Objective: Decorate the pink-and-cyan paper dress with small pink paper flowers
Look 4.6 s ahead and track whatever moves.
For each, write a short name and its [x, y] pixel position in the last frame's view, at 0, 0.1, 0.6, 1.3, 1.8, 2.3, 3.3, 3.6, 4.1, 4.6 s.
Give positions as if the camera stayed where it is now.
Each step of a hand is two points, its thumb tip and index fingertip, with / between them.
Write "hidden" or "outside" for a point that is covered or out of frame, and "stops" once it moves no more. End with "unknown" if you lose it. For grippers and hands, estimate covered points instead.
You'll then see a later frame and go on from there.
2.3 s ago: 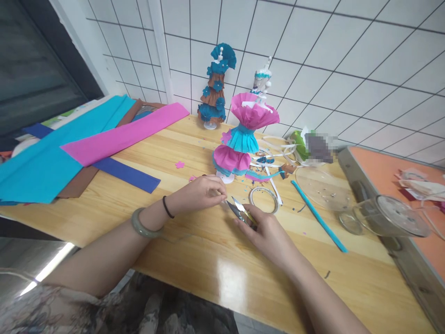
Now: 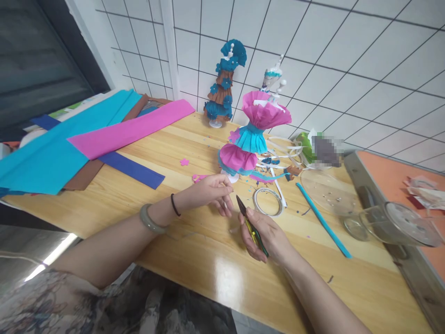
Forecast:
yellow and green thread snips: [253, 230] [251, 232] [223, 241] stops
thin roll of tape: [268, 202] [268, 202] [268, 202] [268, 202] [268, 202] [268, 202] [269, 211] [269, 207] [279, 205] [284, 209]
cut strip of white tape: hidden hidden [222, 198] [229, 207] hidden hidden [243, 212] [234, 215] [252, 209] [243, 221]
left hand: [238, 190]/[230, 192] [235, 186]/[229, 188] [234, 183]/[229, 185] [240, 193]/[234, 194] [249, 206]/[246, 209] [258, 216]/[251, 222] [241, 195]/[238, 199] [242, 197]/[236, 199] [241, 202]/[237, 202] [244, 203]/[239, 206]
right hand: [248, 209]/[239, 223] [245, 214]/[236, 229] [228, 239]/[218, 229] [242, 221]/[240, 224] [252, 241]/[252, 242] [258, 241]/[253, 240] [263, 204]/[270, 208] [262, 214]/[261, 210] [272, 202]/[269, 194] [251, 211]/[245, 206]

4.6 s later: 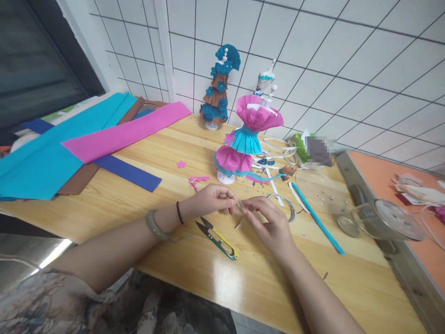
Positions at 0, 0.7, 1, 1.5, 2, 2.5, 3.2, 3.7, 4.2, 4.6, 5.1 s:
left hand: [241, 204]/[236, 207] [238, 208]/[244, 210] [238, 204]/[244, 208] [239, 216]/[236, 226] [242, 218]/[229, 232] [244, 213]/[228, 229] [240, 202]/[229, 225] [240, 204]/[224, 227] [236, 194]/[243, 213] [234, 188]/[243, 205] [229, 165]/[237, 164]
right hand: [247, 212]/[242, 207] [247, 212]/[242, 209] [248, 215]/[244, 213] [241, 215]/[245, 218] [241, 215]/[249, 221] [243, 213]/[248, 217] [243, 215]/[245, 212] [242, 215]/[246, 214] [246, 213]/[245, 208] [246, 213]/[242, 214] [263, 189]/[258, 187]

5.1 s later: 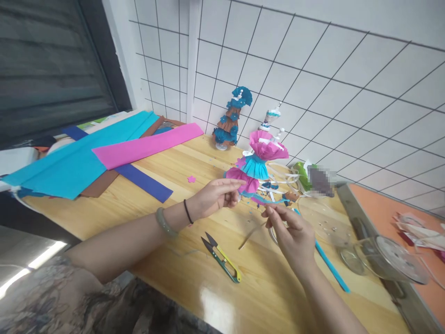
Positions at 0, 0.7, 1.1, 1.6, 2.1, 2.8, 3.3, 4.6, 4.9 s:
left hand: [240, 186]/[247, 186] [254, 173]/[243, 179] [253, 175]/[242, 178] [253, 173]/[242, 180] [253, 172]/[241, 180] [252, 173]/[240, 183] [253, 172]/[240, 183] [248, 171]/[239, 182] [255, 172]/[245, 181]
right hand: [270, 212]/[264, 209] [260, 183]/[256, 172] [258, 184]/[253, 172] [258, 186]/[252, 171] [260, 181]/[253, 172] [262, 177]/[257, 174] stops

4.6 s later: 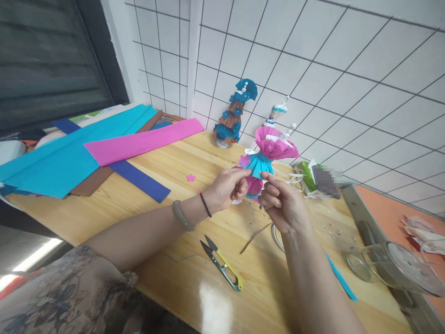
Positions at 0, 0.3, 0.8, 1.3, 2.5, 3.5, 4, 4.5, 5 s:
small pink paper flower: [191, 177] [191, 177] [191, 177] [191, 177] [191, 177] [191, 178] [195, 182] [197, 184] [204, 183]
left hand: [253, 171]/[243, 183] [261, 173]/[249, 182] [259, 172]/[245, 181] [257, 173]/[243, 184] [193, 179]/[187, 178] [188, 175]/[188, 179] [192, 179]/[192, 182] [193, 180]/[199, 171] [203, 184]/[207, 167]
right hand: [270, 178]/[264, 175] [268, 176]/[262, 175] [270, 177]/[264, 173] [270, 176]/[264, 175] [303, 181]/[297, 180] [260, 199]/[249, 199] [256, 201]/[245, 201] [252, 201]/[239, 203] [241, 202]/[231, 203]

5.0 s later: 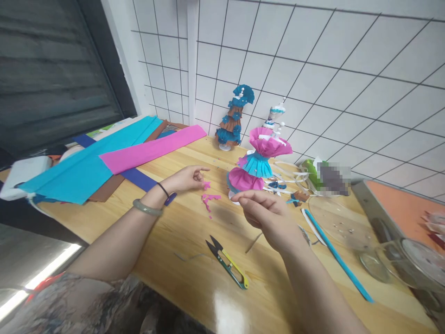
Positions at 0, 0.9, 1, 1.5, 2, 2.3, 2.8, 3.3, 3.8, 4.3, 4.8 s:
small pink paper flower: [207, 185] [223, 195] [224, 197] [219, 194] [224, 192] [225, 192] [232, 196] [242, 185] [261, 170] [256, 171] [257, 170]
small pink paper flower: hidden [223, 196] [224, 198] [223, 206] [226, 217] stops
left hand: [207, 186]/[210, 170] [221, 196]/[232, 183] [222, 198]/[232, 187] [221, 193]/[222, 192] [222, 194]/[223, 189] [224, 194]/[228, 184] [231, 200]/[236, 172] [237, 193]/[237, 177] [255, 174]/[251, 181] [255, 172]/[250, 179] [255, 174]/[253, 182]
right hand: [240, 200]/[232, 202] [228, 199]/[228, 192] [229, 199]/[226, 195] [228, 207]/[229, 214] [234, 217]/[238, 230] [240, 217]/[239, 224] [240, 205]/[243, 206] [250, 191]/[257, 193] [270, 174]/[274, 170] [263, 174]/[264, 168] [261, 172]/[271, 161]

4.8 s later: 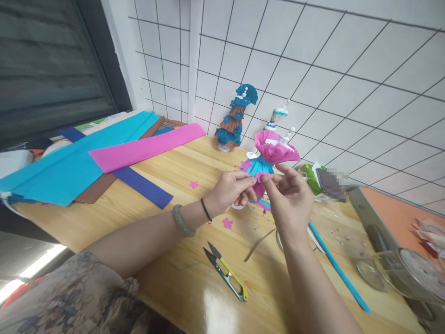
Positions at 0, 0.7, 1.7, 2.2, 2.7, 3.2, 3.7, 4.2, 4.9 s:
left hand: [259, 180]/[256, 188] [260, 177]/[254, 186] [254, 175]/[249, 188] [257, 182]/[252, 194] [250, 185]/[244, 182] [250, 182]/[244, 178] [250, 184]/[247, 173] [250, 186]/[249, 174] [248, 182]/[249, 173]
right hand: [265, 178]/[276, 166] [262, 178]/[276, 174] [271, 189]/[262, 179] [292, 182]/[294, 179] [307, 180]/[316, 173] [269, 187]/[266, 176] [258, 186]/[256, 182] [257, 186]/[256, 184] [254, 187]/[252, 188]

